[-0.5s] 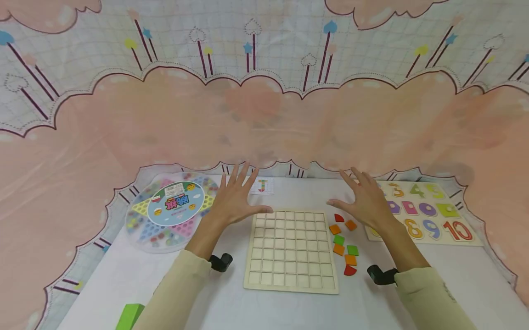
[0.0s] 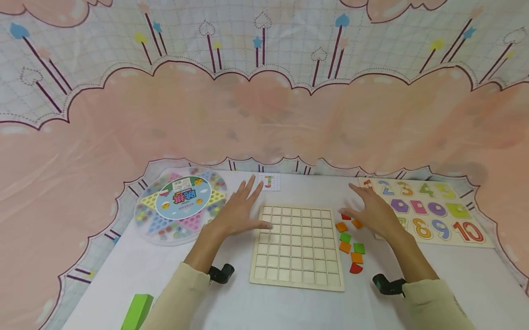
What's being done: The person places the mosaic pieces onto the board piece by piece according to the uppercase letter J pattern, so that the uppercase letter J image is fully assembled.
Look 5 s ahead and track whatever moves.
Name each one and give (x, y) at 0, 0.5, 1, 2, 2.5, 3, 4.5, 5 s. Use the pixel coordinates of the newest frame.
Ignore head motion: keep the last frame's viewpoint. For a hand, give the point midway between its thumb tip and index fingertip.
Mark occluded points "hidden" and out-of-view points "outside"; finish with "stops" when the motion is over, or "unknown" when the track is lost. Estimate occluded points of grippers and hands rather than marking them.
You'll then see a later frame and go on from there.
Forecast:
orange square tile: (357, 224) (357, 224) (358, 221) (351, 215) (329, 208) (306, 212) (286, 220) (286, 220)
left hand: (262, 203) (259, 226) (256, 237) (257, 239) (259, 242) stops
right hand: (338, 197) (346, 216) (346, 222) (342, 215) (322, 209) (300, 213) (280, 221) (280, 221)

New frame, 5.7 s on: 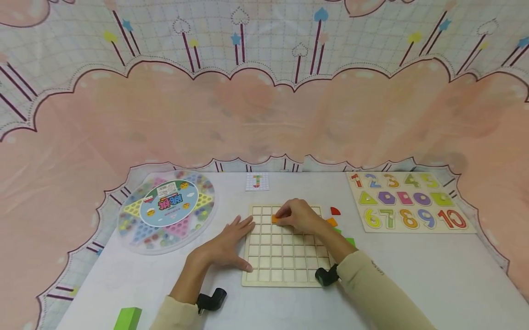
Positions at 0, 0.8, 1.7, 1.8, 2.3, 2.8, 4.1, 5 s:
green square tile: (350, 241) (350, 241) (350, 241) (350, 241) (350, 244) (350, 244) (293, 220) (286, 219)
right hand: (270, 220) (316, 208) (340, 242) (339, 243) (340, 246) (339, 246) (287, 222) (280, 220)

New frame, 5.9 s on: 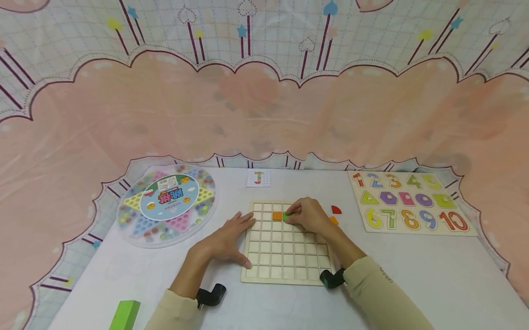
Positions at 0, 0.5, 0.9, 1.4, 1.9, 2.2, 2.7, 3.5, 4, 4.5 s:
orange square tile: (334, 220) (333, 220) (333, 221) (332, 221) (331, 221) (332, 221) (331, 221) (324, 215) (306, 214) (297, 216)
right hand: (280, 218) (289, 212) (316, 213) (326, 222) (327, 224) (327, 224) (327, 224) (318, 215) (299, 215) (291, 216)

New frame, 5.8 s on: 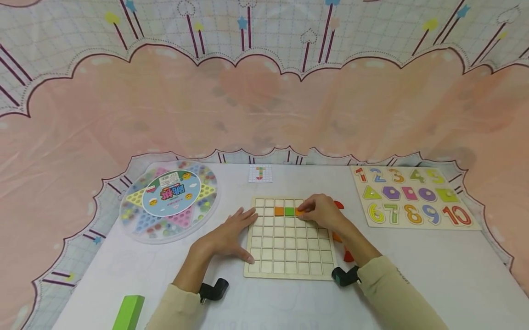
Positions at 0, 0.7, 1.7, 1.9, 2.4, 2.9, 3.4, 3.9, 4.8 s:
orange square tile: (350, 247) (350, 247) (350, 247) (351, 247) (349, 240) (349, 238) (347, 227) (338, 221) (315, 211)
right hand: (293, 214) (314, 203) (330, 233) (330, 236) (331, 231) (333, 227) (334, 218) (325, 213) (306, 211)

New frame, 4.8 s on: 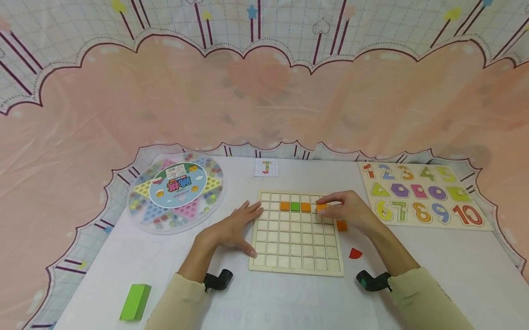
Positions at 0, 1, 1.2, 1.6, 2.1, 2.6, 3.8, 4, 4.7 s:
orange square tile: (322, 208) (297, 217) stops
right hand: (312, 207) (290, 216) (288, 217) (288, 218) (288, 219) (289, 220) (291, 216) (303, 206) (340, 214)

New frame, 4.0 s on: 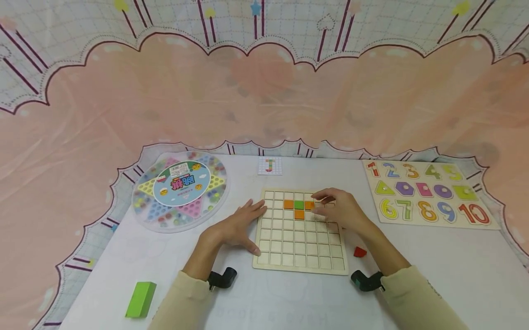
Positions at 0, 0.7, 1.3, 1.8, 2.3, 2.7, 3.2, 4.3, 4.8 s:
green square tile: (352, 215) (353, 214) (347, 204) (322, 206) (306, 209) (301, 219) (298, 225) stops
right hand: (307, 204) (344, 213) (341, 207) (317, 206) (300, 212) (295, 221) (292, 227) (294, 227) (315, 216)

